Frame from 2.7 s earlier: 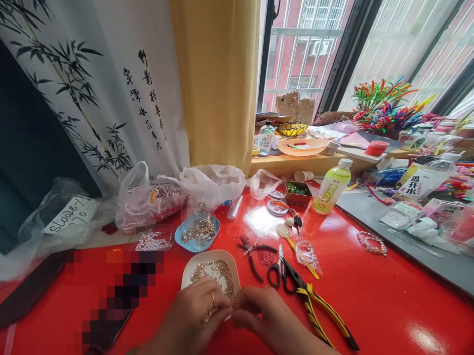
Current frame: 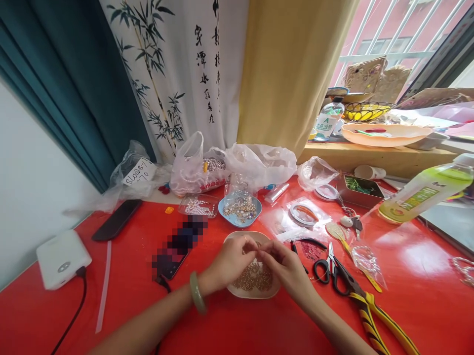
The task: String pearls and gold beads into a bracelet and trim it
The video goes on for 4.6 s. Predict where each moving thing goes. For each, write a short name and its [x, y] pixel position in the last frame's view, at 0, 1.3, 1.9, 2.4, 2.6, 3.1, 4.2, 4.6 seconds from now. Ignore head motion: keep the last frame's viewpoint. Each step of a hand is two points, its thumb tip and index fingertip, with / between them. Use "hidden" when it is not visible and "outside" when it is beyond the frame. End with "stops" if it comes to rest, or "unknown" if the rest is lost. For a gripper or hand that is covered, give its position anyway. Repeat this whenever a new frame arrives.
left hand: [256, 252]/[259, 253] [256, 243]/[254, 241] stops
right hand: [261, 251]/[260, 256] [267, 253]/[269, 261] stops

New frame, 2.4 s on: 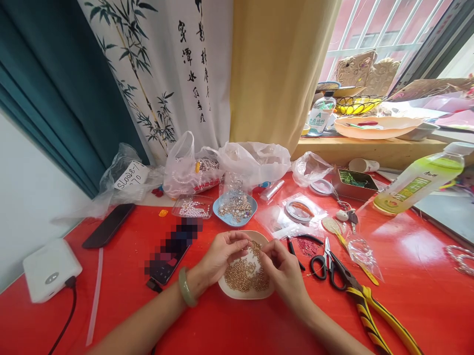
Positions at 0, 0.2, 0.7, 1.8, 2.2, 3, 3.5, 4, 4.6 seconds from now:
thin beading wire with beads: [256, 246] [255, 246] [255, 245] [255, 245] [255, 245] [255, 245] [253, 248] [253, 247] [251, 254]
left hand: [249, 243]/[249, 240] [250, 243]/[250, 242] [250, 243]/[250, 241] [250, 243]/[250, 241] [251, 244]/[249, 241] [251, 244]/[250, 243] [253, 246]/[250, 244] [253, 250]/[255, 253] [249, 253]/[251, 257]
right hand: [260, 252]/[263, 260] [260, 252]/[263, 260] [261, 252]/[265, 259] [261, 253]/[264, 260] [261, 253]/[265, 261] [261, 254]/[262, 262] [254, 250]/[256, 259] [257, 251]/[252, 250] [256, 257]/[254, 263]

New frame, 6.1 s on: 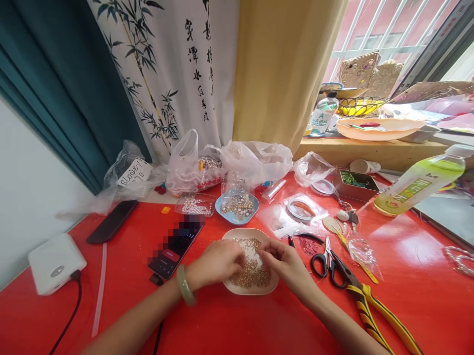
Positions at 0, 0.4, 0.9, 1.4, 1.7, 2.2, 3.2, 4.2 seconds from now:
thin beading wire with beads: [256, 250] [252, 246] [250, 242] [251, 244] [257, 243] stops
small clear bag of gold beads: [237, 199] [237, 199] [237, 199] [237, 199] [237, 199] [240, 198] [254, 186] [263, 190]
left hand: [239, 268]/[242, 271] [234, 247]/[236, 249] [234, 242]/[240, 241] [236, 238]/[240, 240] [227, 223]/[232, 226] [230, 210]/[237, 210] [248, 174]/[246, 174] [230, 205]/[234, 205]
right hand: [259, 252]/[261, 259] [254, 246]/[254, 252] [252, 242]/[250, 244] [256, 245]/[255, 245] [261, 242]/[260, 244] stops

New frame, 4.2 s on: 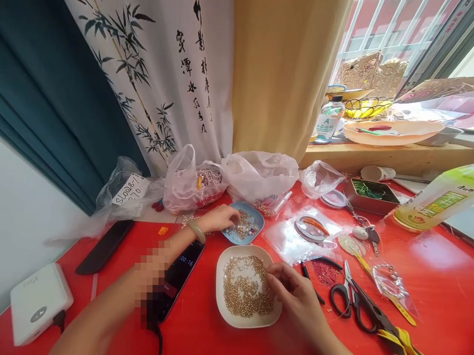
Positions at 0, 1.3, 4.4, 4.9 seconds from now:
left hand: [231, 224]/[236, 223] [268, 203]/[280, 192] [236, 224]/[242, 228] [237, 224]/[241, 227]

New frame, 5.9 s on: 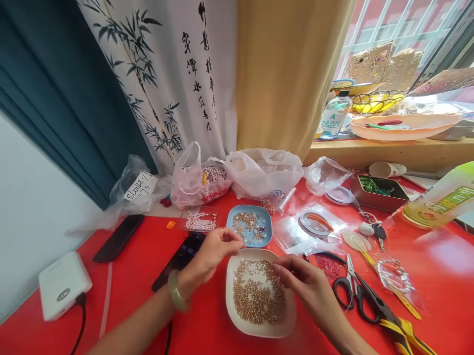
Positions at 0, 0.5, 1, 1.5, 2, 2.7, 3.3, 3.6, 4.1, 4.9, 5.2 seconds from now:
thin beading wire with beads: [272, 264] [260, 273] [262, 276] [263, 275] [263, 277] [260, 276] [254, 279] [251, 278] [251, 282] [259, 282] [265, 273]
left hand: [245, 243]/[240, 243] [259, 273]/[256, 267] [258, 272]/[257, 270] [260, 274]/[259, 271] [260, 275]/[258, 271] [260, 274]/[259, 271] [253, 264]/[256, 269] [251, 261]/[251, 262] [254, 267]/[255, 265] [265, 286]/[269, 286] [257, 272]/[264, 278]
right hand: [275, 266]/[274, 274] [263, 273]/[264, 280] [264, 279]/[266, 288] [265, 280]/[265, 289] [265, 280]/[264, 286] [264, 278]/[261, 280] [262, 281]/[262, 267] [258, 281]/[260, 282] [259, 282]/[259, 287] [265, 279]/[264, 288] [272, 271]/[269, 277]

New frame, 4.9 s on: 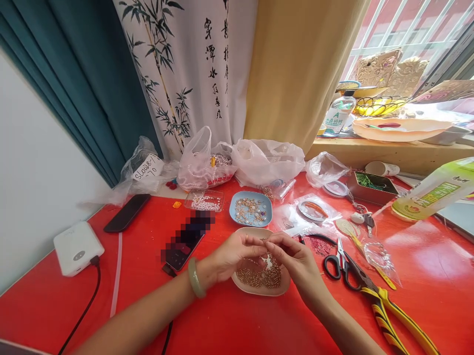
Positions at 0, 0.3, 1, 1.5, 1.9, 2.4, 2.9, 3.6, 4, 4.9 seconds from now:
left hand: [269, 249]/[271, 251] [262, 238]/[268, 245] [265, 249]/[261, 244] [268, 254]/[264, 248] [264, 249]/[258, 243] [267, 249]/[259, 243] [267, 248]/[258, 241] [265, 250]/[257, 243] [266, 249]/[257, 243] [266, 245]/[256, 239]
right hand: [270, 242]/[267, 251] [276, 237]/[271, 244] [272, 246]/[263, 237] [273, 247]/[263, 244] [273, 248]/[262, 242] [273, 246]/[270, 234] [274, 246]/[265, 243] [272, 253]/[258, 245] [276, 253]/[259, 244] [273, 249]/[267, 251]

